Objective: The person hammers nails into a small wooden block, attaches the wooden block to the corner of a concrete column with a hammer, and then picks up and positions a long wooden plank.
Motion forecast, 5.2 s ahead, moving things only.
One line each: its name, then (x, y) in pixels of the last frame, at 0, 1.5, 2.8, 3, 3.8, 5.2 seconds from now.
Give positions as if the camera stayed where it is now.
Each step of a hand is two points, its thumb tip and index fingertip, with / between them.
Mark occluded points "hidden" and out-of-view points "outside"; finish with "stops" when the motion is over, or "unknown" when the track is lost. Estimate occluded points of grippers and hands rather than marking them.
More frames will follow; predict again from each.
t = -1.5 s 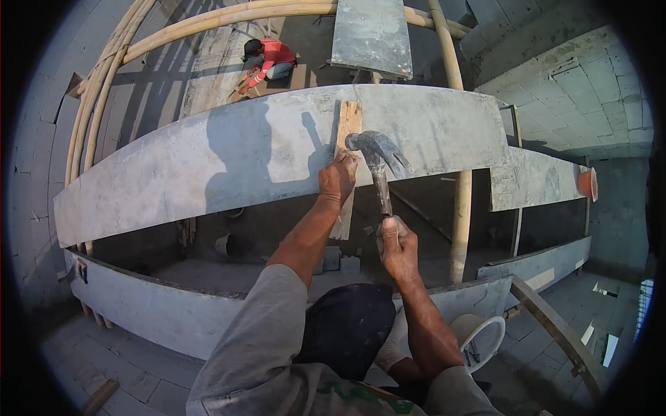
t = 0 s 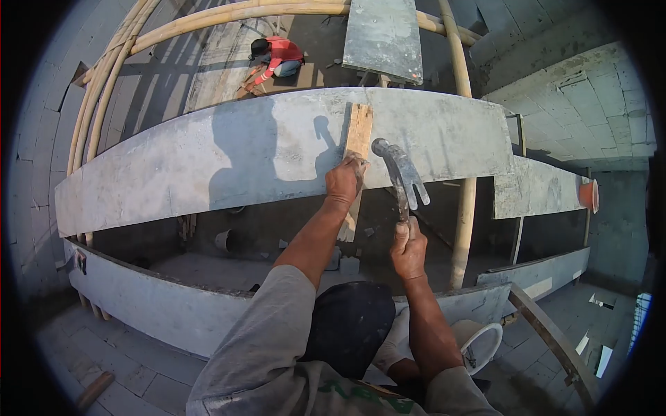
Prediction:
small wooden block: (355, 166) (352, 172) (348, 164) (356, 144) (480, 217) (414, 189)
claw hammer: (400, 190) (423, 222) (473, 303) (471, 308) (441, 316) (459, 313)
steel nail: (359, 157) (358, 162) (333, 143) (374, 154) (494, 199) (422, 178)
left hand: (363, 167)/(359, 162) (348, 198)/(324, 188) (325, 176)/(356, 196) (330, 164)/(354, 187) (477, 231)/(452, 228) (413, 205)/(399, 202)
right hand: (407, 231)/(407, 231) (428, 255)/(420, 271) (472, 325)/(461, 338) (464, 330)/(451, 333) (430, 334)/(423, 340) (501, 343)/(499, 340)

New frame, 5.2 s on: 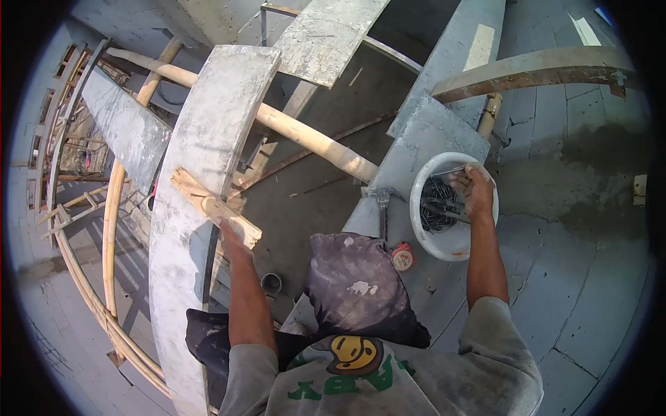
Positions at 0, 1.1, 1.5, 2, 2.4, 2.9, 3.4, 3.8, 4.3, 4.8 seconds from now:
small wooden block: (214, 207) (197, 220) (197, 221) (191, 221) (177, 224) stops
steel nail: (206, 197) (182, 217) stops
steel nail: hidden hidden hidden hidden hidden hidden (276, 211) (176, 208) (162, 222) (162, 199)
left hand: (218, 220)/(229, 218) (204, 242)/(213, 244) (203, 232)/(206, 241) (201, 235)/(196, 242) (223, 206)/(221, 205) (243, 208)/(246, 204) (282, 220)/(280, 208) (181, 209)/(181, 207) (164, 220)/(163, 218) (162, 200)/(162, 198)
right hand: (468, 167)/(463, 167) (435, 218)/(438, 217) (430, 221)/(434, 221) (430, 206)/(432, 206) (418, 179)/(424, 171) (394, 177)/(402, 178) (276, 210)/(280, 210) (369, 232)/(374, 228) (379, 250)/(386, 248) (385, 264)/(393, 262)

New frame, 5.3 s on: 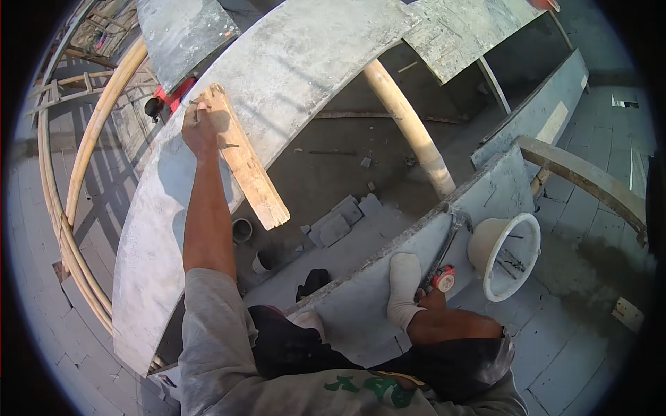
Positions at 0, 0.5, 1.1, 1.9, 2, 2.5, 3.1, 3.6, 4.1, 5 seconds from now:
small wooden block: (241, 156) (241, 156) (224, 162) (227, 164) (227, 165) (226, 164) (230, 161) (225, 160) (229, 158) (222, 161)
claw hammer: (445, 245) (432, 257) (432, 259) (242, 98) (226, 127) (210, 120) (198, 113) (203, 113) (202, 114) (213, 144)
steel nail: (198, 105) (193, 105) (208, 102) (210, 102) (210, 103) (212, 99) (214, 100) (214, 99) (214, 100) (210, 105)
left hand: (203, 104)/(206, 101) (198, 104)/(200, 100) (211, 102)/(207, 101) (214, 104)/(213, 104) (213, 105)/(212, 102) (216, 107)/(214, 100) (218, 110)/(217, 101) stops
right hand: (420, 293)/(425, 294) (427, 295)/(428, 289) (447, 279)/(449, 282) (309, 194)/(322, 189) (309, 202)/(320, 199) (240, 194)/(254, 187) (214, 127)/(235, 150) (228, 120)/(250, 141) (225, 128)/(247, 138) (270, 159)/(290, 172)

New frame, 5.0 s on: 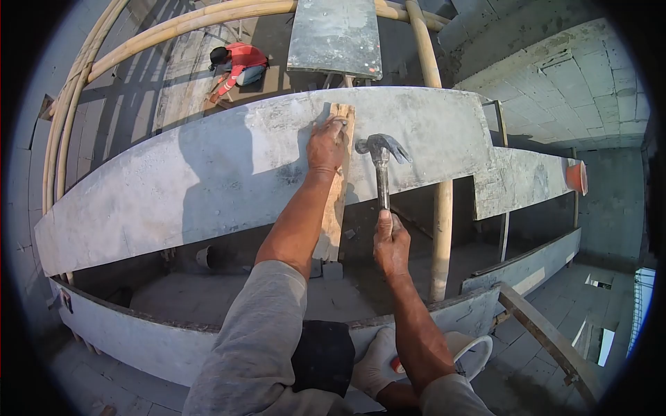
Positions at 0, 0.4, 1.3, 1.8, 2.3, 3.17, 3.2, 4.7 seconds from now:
small wooden block: (339, 182) (335, 182) (330, 202) (441, 377) outside hidden hidden hidden
claw hammer: (382, 179) (382, 276) (451, 330) outside hidden hidden hidden hidden
steel nail: hidden (339, 170) (341, 185) hidden hidden hidden hidden hidden
steel nail: (341, 122) (343, 124) (350, 147) hidden hidden hidden hidden hidden
left hand: (339, 133)/(341, 124) (331, 142)/(316, 125) (337, 229)/(313, 216) outside/(374, 412) unknown
right hand: (384, 214)/(380, 230) (379, 299)/(370, 312) (444, 347)/(433, 362) outside unknown

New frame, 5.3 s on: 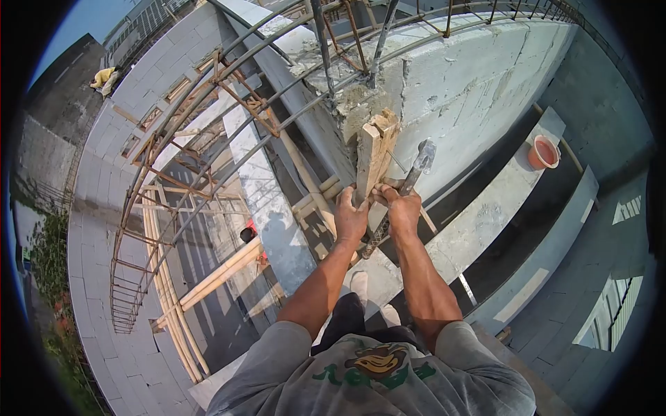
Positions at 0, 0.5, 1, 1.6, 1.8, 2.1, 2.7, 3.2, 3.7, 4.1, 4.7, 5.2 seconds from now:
left hand: (369, 200)/(352, 188) (364, 168)/(334, 143) (373, 145)/(330, 123) (391, 131)/(322, 117) (389, 125)/(320, 112) (387, 124)/(321, 113) (387, 126)/(321, 113) stops

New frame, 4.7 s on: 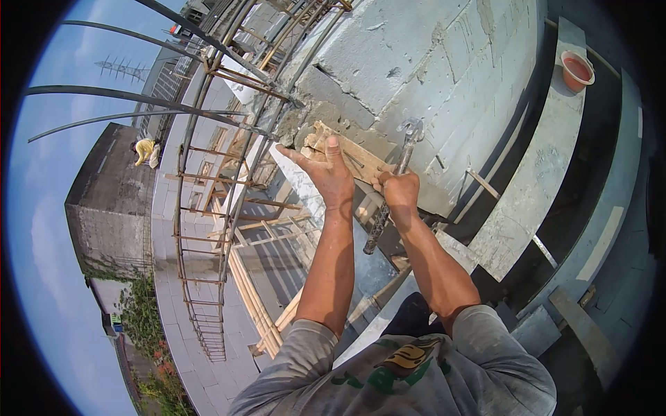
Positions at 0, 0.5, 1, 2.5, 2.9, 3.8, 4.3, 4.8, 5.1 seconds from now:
small wooden block: (356, 160) (356, 159) (356, 157) (367, 165) (360, 165) (372, 170) stops
claw hammer: (401, 167) (398, 165) (391, 165) (441, 209) (451, 252) (436, 230) (438, 214) (426, 205) (462, 253)
steel nail: (356, 161) (356, 161) hidden (388, 177) (383, 177) (383, 160) stops
left hand: (333, 139)/(283, 148) (334, 139)/(283, 148) (344, 135)/(278, 150) (347, 132)/(281, 148) (347, 134)/(279, 150) (342, 135)/(273, 159) (346, 129)/(275, 152) stops
right hand: (382, 172)/(385, 169) (379, 174)/(382, 173) (370, 170)/(381, 171) (420, 224)/(423, 223) (442, 267)/(445, 268) (431, 244)/(435, 248) (432, 237)/(419, 221) (423, 224)/(411, 216) (446, 256)/(428, 235)

